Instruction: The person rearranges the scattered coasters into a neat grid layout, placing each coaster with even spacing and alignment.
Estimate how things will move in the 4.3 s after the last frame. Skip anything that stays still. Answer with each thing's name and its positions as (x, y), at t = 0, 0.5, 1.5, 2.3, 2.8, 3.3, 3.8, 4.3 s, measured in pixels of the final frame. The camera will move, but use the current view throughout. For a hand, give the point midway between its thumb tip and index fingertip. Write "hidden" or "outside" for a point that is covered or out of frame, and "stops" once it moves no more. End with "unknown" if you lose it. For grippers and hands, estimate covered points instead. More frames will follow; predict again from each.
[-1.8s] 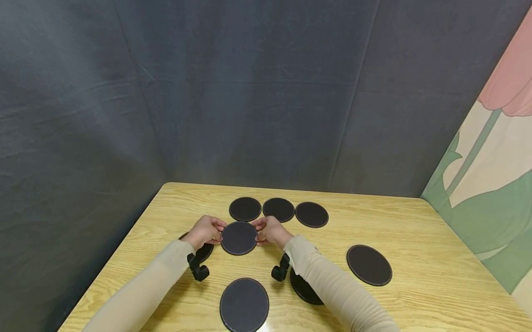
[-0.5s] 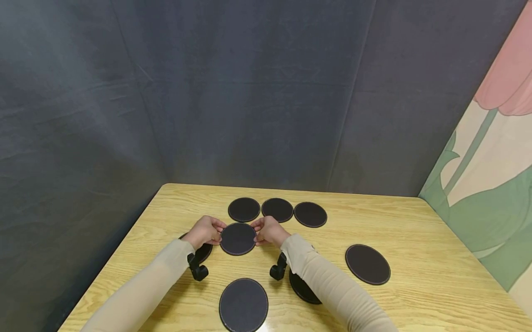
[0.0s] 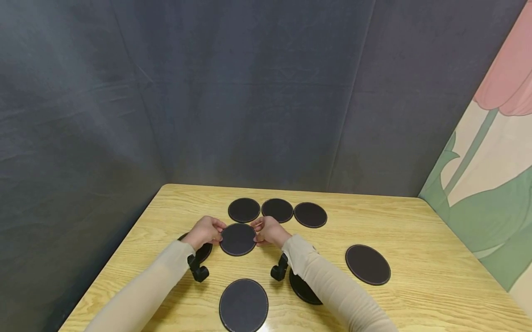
left hand: (229, 234) (234, 227) (234, 255) (235, 282) (235, 289) (235, 290) (236, 288) (237, 286)
right hand: (259, 234) (265, 218) (272, 264) (270, 282) (268, 286) stops

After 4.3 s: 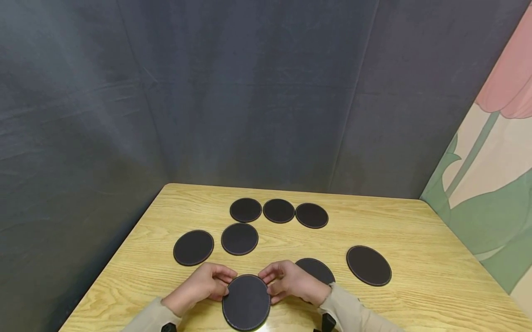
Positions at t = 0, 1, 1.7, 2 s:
round black coaster: (246, 302) (256, 286) (267, 263) (272, 251)
left hand: (238, 285) (247, 269) (259, 246) (264, 236)
right hand: (268, 285) (277, 271) (288, 249) (292, 238)

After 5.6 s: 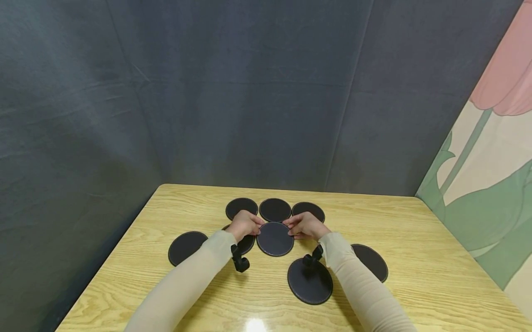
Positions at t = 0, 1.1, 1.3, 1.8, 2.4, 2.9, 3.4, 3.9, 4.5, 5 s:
left hand: (268, 230) (268, 232) (268, 231) (279, 225) (291, 247) (293, 266) (296, 270) stops
right hand: (292, 229) (292, 231) (292, 230) (304, 223) (325, 246) (335, 260) (335, 267) (332, 269) stops

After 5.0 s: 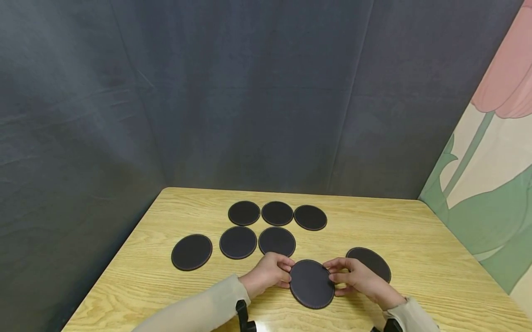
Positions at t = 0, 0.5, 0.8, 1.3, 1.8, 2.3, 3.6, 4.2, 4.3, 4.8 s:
round black coaster: (312, 284) (312, 281) (313, 278) (313, 271) (315, 258) (318, 243) (317, 246) stops
left hand: (299, 274) (300, 270) (300, 267) (301, 259) (303, 247) (308, 234) (307, 237) stops
right hand: (331, 272) (332, 270) (332, 268) (332, 260) (335, 248) (337, 233) (334, 239) stops

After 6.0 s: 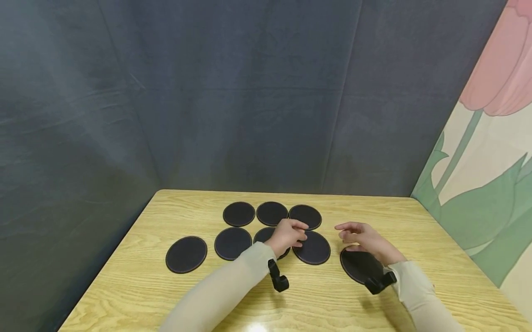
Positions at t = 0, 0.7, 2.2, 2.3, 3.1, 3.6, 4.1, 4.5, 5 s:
round black coaster: (361, 266) (361, 266) (349, 258) (346, 256) (316, 243) (289, 240) (265, 246) (252, 256) (239, 267)
left hand: (315, 233) (353, 263) (339, 251) (335, 250) (305, 235) (280, 232) (257, 238) (243, 250) (230, 260)
right hand: (343, 232) (378, 249) (369, 250) (366, 248) (337, 234) (313, 232) (291, 237) (277, 246) (264, 257)

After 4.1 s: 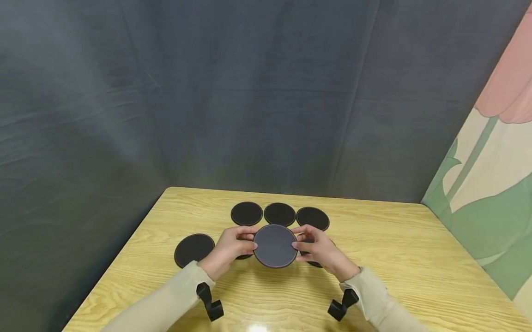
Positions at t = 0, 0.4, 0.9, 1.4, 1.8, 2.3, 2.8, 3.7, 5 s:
round black coaster: (275, 246) (262, 256) (248, 265) (237, 274) (236, 277) (236, 279) stops
left hand: (264, 238) (251, 249) (237, 259) (227, 267) (225, 271) (225, 272) (224, 274) (225, 276) (206, 239)
right hand: (298, 239) (284, 247) (271, 258) (261, 265) (258, 269) (259, 272) (259, 273) (258, 275) (246, 246)

